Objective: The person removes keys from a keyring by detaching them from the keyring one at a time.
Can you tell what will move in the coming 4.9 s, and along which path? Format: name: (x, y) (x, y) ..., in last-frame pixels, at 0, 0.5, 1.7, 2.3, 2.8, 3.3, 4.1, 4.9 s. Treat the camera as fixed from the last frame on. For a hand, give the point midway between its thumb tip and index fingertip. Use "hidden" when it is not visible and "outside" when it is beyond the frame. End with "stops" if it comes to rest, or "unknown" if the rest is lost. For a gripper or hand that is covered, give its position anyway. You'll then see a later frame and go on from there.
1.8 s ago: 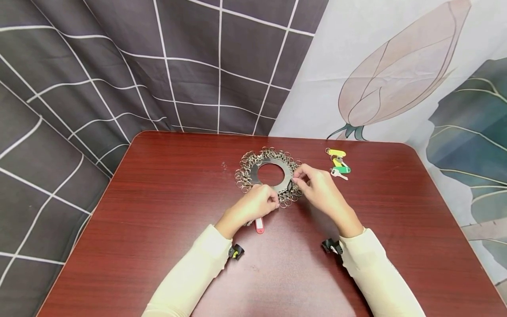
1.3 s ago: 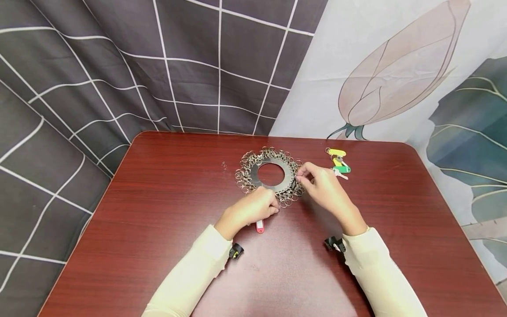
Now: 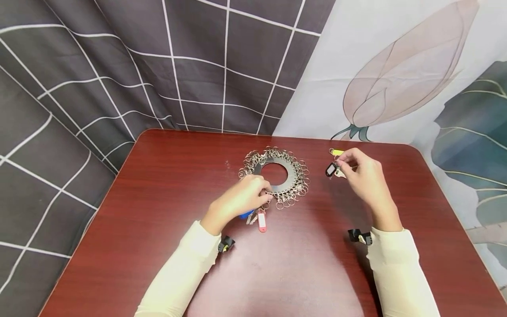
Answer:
key with black tag: (333, 170) (357, 174) hidden hidden (346, 181) stops
key with red tag: (261, 221) (261, 221) (261, 221) (261, 221) (261, 221) (263, 221) (269, 211) (279, 200)
left hand: (274, 196) (257, 196) (251, 203) (261, 207) (262, 212) (265, 212) (271, 198) (276, 192)
right hand: (345, 161) (371, 166) (342, 176) (333, 174) (296, 194) (277, 208) (273, 204) (281, 195)

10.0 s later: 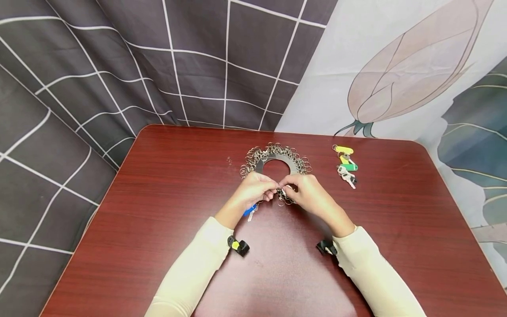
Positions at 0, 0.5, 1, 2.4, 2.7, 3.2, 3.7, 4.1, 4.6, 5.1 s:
key with red tag: (284, 194) (287, 194) (291, 196) (291, 195) (289, 195) (289, 194) (291, 193) (303, 186) (314, 180) (321, 179)
left hand: (283, 188) (281, 188) (281, 191) (284, 190) (283, 189) (284, 191) (283, 191) (281, 199) (281, 207) (280, 203)
right hand: (284, 188) (284, 186) (287, 184) (288, 182) (286, 184) (287, 183) (289, 180) (301, 172) (314, 167) (321, 165)

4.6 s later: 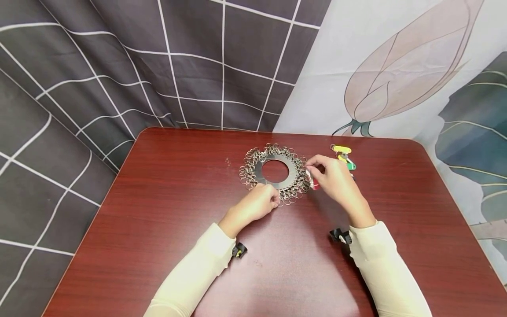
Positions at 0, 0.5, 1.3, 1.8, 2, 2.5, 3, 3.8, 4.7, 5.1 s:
key with red tag: (311, 180) (318, 178) (337, 166) (348, 178) (351, 181) hidden hidden (351, 187) stops
key with blue tag: (247, 214) (247, 214) (247, 214) (247, 214) (247, 214) (247, 214) (247, 214) (247, 214) (250, 211) (260, 212)
left hand: (279, 207) (278, 203) (261, 188) (248, 192) (246, 195) (247, 199) (254, 202) (255, 202) (261, 202) (265, 202)
right hand: (312, 167) (319, 164) (347, 155) (351, 166) (352, 171) (346, 182) (345, 182) (312, 187) (267, 202) (265, 202)

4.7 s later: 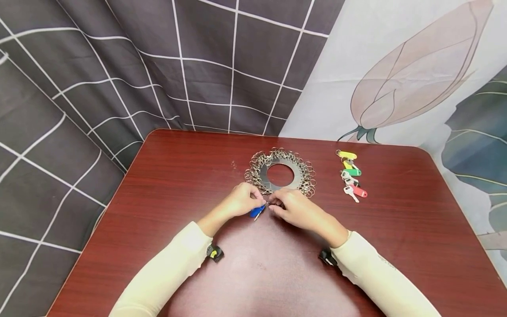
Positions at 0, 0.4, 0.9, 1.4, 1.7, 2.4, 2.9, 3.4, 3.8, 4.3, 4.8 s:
key with blue tag: (257, 212) (268, 214) (274, 211) (274, 203) stops
left hand: (266, 205) (270, 205) (275, 200) (272, 193) (278, 193) (281, 199) (280, 195) (277, 190) (277, 192) stops
right hand: (272, 205) (271, 205) (273, 201) (280, 193) stops

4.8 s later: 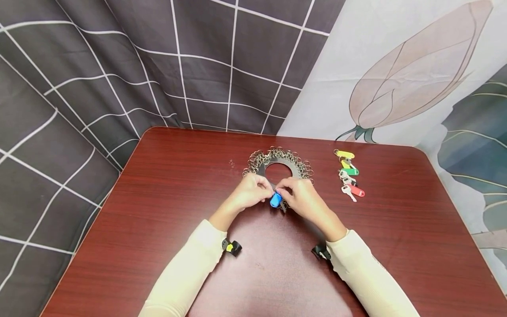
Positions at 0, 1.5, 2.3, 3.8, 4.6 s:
key with blue tag: (276, 201) (278, 202) (280, 202) (313, 175) (343, 188)
left hand: (275, 194) (277, 196) (278, 196) (271, 209) (261, 204)
right hand: (279, 191) (280, 191) (282, 191) (319, 162) (339, 177)

